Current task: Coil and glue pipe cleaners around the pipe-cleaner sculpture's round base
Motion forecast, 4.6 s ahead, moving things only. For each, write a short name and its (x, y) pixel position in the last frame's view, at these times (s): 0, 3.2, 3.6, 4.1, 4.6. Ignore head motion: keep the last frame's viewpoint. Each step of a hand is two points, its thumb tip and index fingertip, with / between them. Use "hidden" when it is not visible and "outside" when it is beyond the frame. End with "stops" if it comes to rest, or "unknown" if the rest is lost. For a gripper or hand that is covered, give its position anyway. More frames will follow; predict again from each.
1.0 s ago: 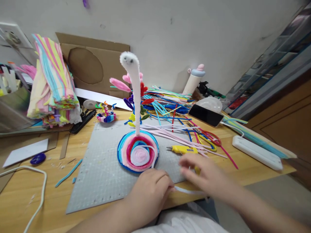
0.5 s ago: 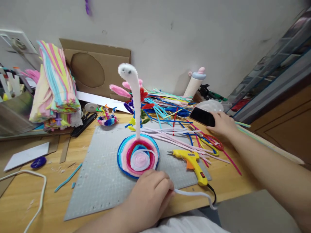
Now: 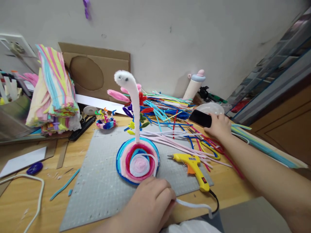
right hand: (204, 126)/(210, 114) (209, 130)/(217, 116) (209, 124)/(215, 115) unknown

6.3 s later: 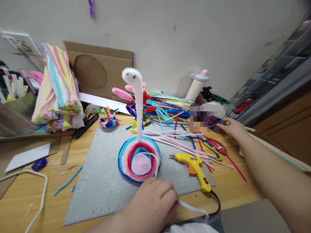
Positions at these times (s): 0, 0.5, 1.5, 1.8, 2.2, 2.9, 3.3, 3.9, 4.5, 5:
long pale lavender pipe cleaner: (180, 202) (180, 202) (162, 193) (151, 196) (148, 198) (111, 204) (81, 178) (97, 166) (96, 184) (95, 192)
left hand: (176, 203)/(176, 202) (177, 203)/(176, 203) (147, 192)/(152, 194) (143, 190)/(142, 194) (142, 189)/(143, 192) (115, 193)/(124, 205) (80, 171)/(82, 177) (96, 165)/(87, 156) (142, 171)/(142, 155) (145, 179)/(154, 162)
right hand: (216, 124)/(222, 122) (216, 121)/(216, 120) (191, 177)/(186, 179) (169, 196)/(152, 180) (169, 191)/(149, 179) (166, 178)/(151, 167) (157, 177)/(151, 172) (156, 173)/(151, 174) (155, 174)/(150, 173) (175, 172)/(167, 162)

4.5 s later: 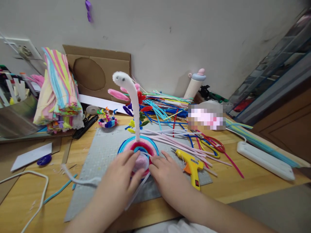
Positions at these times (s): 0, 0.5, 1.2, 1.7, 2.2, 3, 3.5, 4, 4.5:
yellow hot glue gun: (192, 164) (192, 164) (200, 166) (223, 125) (167, 151) (164, 152) (159, 149) (163, 152) (169, 157)
long pale lavender pipe cleaner: (95, 182) (94, 190) (97, 187) (96, 189) (96, 188) (96, 189) stops
left hand: (139, 169)/(139, 153) (143, 177)/(152, 160) (140, 178)/(155, 162) (142, 180)/(146, 160) (141, 177)/(154, 162) (143, 176)/(154, 163) (142, 174)/(155, 163) (144, 174)/(155, 163) (146, 177)/(156, 165)
right hand: (153, 172)/(148, 171) (171, 170)/(164, 160) (194, 171)/(193, 168) (217, 128)/(211, 134) (167, 158)/(174, 168) (162, 157)/(165, 162) (157, 154)/(155, 154) (160, 157)/(159, 157) (166, 163)/(165, 164)

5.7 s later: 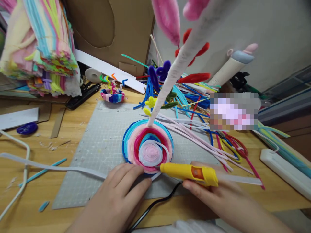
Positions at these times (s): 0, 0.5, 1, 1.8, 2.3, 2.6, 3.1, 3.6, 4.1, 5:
yellow hot glue gun: (192, 173) (178, 176) (166, 175) (155, 180) (221, 170) (224, 173) (266, 200) stops
long pale lavender pipe cleaner: (91, 172) (93, 170) (92, 171) (92, 171) (91, 170) (97, 171) (100, 179) (102, 180) (93, 187) (72, 175)
left hand: (138, 190)/(152, 181) (140, 192)/(146, 189) (140, 193)/(145, 191) (140, 193)/(146, 191) (135, 194)/(150, 184) (133, 199)/(154, 184) (146, 195)/(158, 185) (150, 202)/(160, 192) (139, 204)/(151, 192) (125, 186)/(139, 179)
right hand: (183, 178)/(185, 180) (170, 181)/(175, 187) (163, 180)/(164, 177) (158, 177)/(162, 174) (218, 167)/(206, 167) (217, 166)/(219, 183) (178, 155)/(162, 150) (173, 154)/(158, 152) (166, 157)/(160, 153) (161, 161)/(161, 156)

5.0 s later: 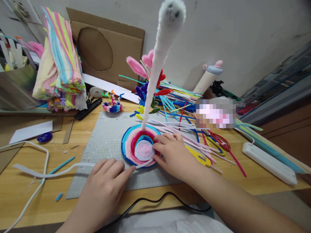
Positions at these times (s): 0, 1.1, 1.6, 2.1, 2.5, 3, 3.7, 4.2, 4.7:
long pale lavender pipe cleaner: (85, 165) (87, 147) (88, 146) (87, 146) (88, 145) (86, 146) (89, 149) (94, 140) (110, 130)
left hand: (124, 175)/(136, 169) (127, 158)/(133, 160) (129, 159)/(133, 159) (130, 159)/(133, 160) (131, 157)/(134, 158) (131, 157)/(133, 158) (130, 149)/(132, 149) (131, 151)/(128, 155) (135, 147)/(133, 150)
right hand: (153, 155)/(153, 152) (151, 157)/(144, 157) (147, 158)/(144, 152) (166, 161)/(151, 148) (169, 174)/(151, 155) (161, 176)/(141, 166) (148, 180)/(138, 172) stops

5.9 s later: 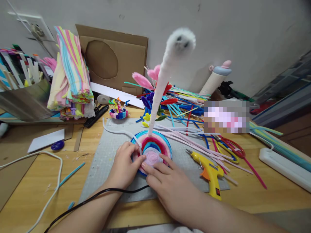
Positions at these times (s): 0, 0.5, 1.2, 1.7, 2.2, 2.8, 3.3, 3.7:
right hand: (154, 189)/(146, 184) (150, 163)/(150, 164) (188, 156)/(184, 146) (166, 183)/(156, 170) (162, 190)/(146, 178) (167, 191)/(154, 164) (164, 192)/(157, 167) (165, 187)/(156, 170)

